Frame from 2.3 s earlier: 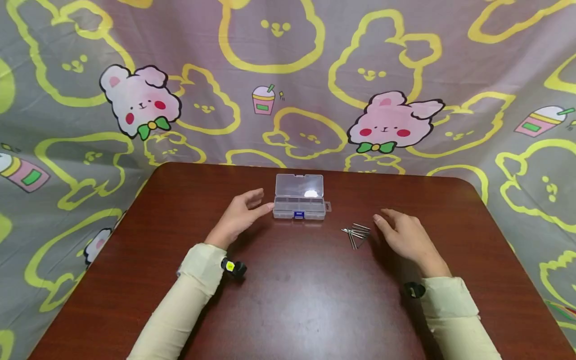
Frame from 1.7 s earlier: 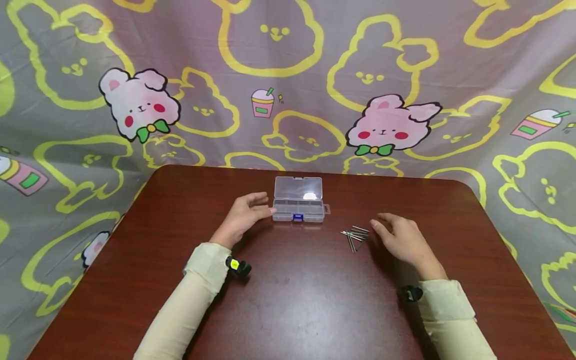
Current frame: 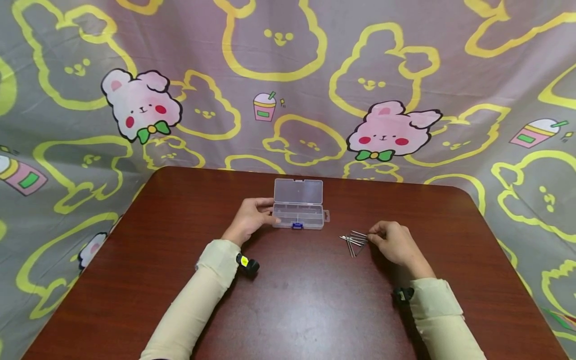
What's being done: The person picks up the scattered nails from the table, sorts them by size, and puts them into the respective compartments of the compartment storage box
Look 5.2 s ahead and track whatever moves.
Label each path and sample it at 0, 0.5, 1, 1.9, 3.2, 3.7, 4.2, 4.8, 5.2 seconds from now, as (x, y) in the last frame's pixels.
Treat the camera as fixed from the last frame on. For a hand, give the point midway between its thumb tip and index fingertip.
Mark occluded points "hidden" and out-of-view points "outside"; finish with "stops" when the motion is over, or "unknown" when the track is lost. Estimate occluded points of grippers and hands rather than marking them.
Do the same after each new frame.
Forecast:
silver metal nail: (360, 234) (360, 234) (360, 234) (359, 235) (353, 227) (347, 224) (341, 224) (335, 221) (329, 220)
right hand: (369, 235) (370, 236) (368, 237) (367, 240) (362, 229) (355, 226) (348, 226) (343, 223) (338, 222)

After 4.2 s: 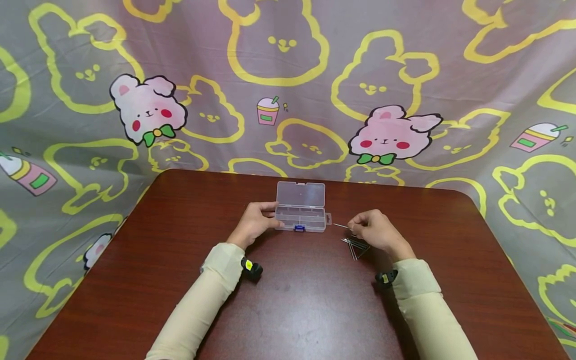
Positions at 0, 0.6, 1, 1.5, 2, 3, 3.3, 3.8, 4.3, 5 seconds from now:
silver metal nail: (343, 226) (337, 223) (331, 223) (326, 221) (324, 219) (318, 218) (315, 221) (313, 224) hidden hidden
right hand: (350, 228) (345, 226) (340, 225) (335, 223) (332, 222) (322, 222) (320, 222) (317, 223) (319, 223) (334, 225)

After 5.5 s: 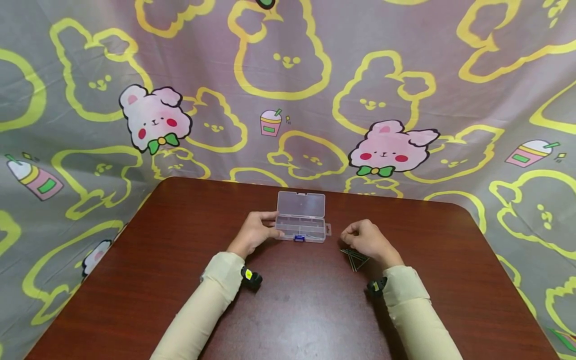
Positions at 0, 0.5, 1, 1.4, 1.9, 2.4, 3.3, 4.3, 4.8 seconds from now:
silver metal nail: hidden hidden (358, 249) (358, 249) (358, 249) (360, 248) (360, 238) (348, 233) (339, 232)
right hand: (343, 238) (353, 244) (360, 246) (363, 251) (363, 254) (371, 253) (368, 239) (354, 234) (346, 232)

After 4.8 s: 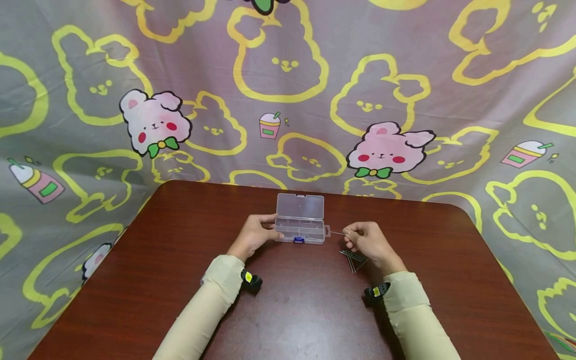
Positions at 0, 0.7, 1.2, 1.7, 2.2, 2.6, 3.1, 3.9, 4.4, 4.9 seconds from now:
silver metal nail: (337, 233) (328, 231) (321, 230) (317, 230) (314, 234) (311, 236) (311, 236) (312, 239) hidden hidden
right hand: (344, 233) (335, 231) (328, 230) (323, 230) (319, 231) (317, 232) (316, 232) (327, 231) (334, 235) (338, 240)

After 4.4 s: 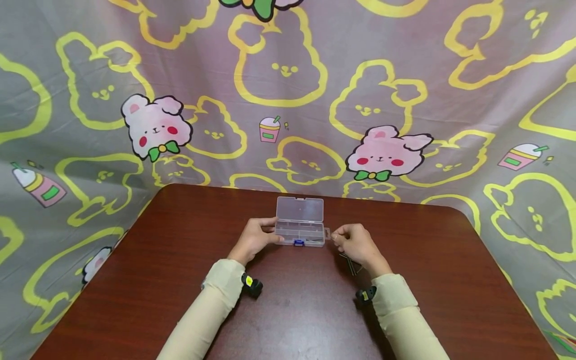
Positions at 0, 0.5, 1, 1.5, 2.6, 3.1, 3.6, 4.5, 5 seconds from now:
silver metal nail: hidden hidden hidden hidden hidden (346, 259) (347, 257) (340, 249) (336, 245)
right hand: (333, 238) (338, 243) (343, 248) (344, 255) (345, 254) (348, 255) (352, 248) (350, 244) (347, 243)

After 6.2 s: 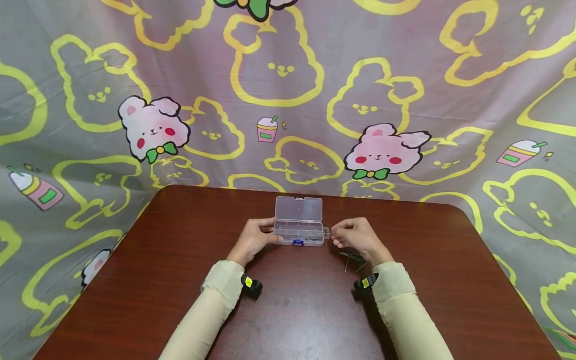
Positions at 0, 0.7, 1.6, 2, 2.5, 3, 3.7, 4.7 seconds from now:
silver metal nail: (324, 234) (317, 229) (308, 227) (305, 229) (305, 230) hidden hidden hidden
right hand: (332, 233) (324, 227) (315, 226) (312, 228) (312, 227) (316, 225) (328, 233) (343, 244)

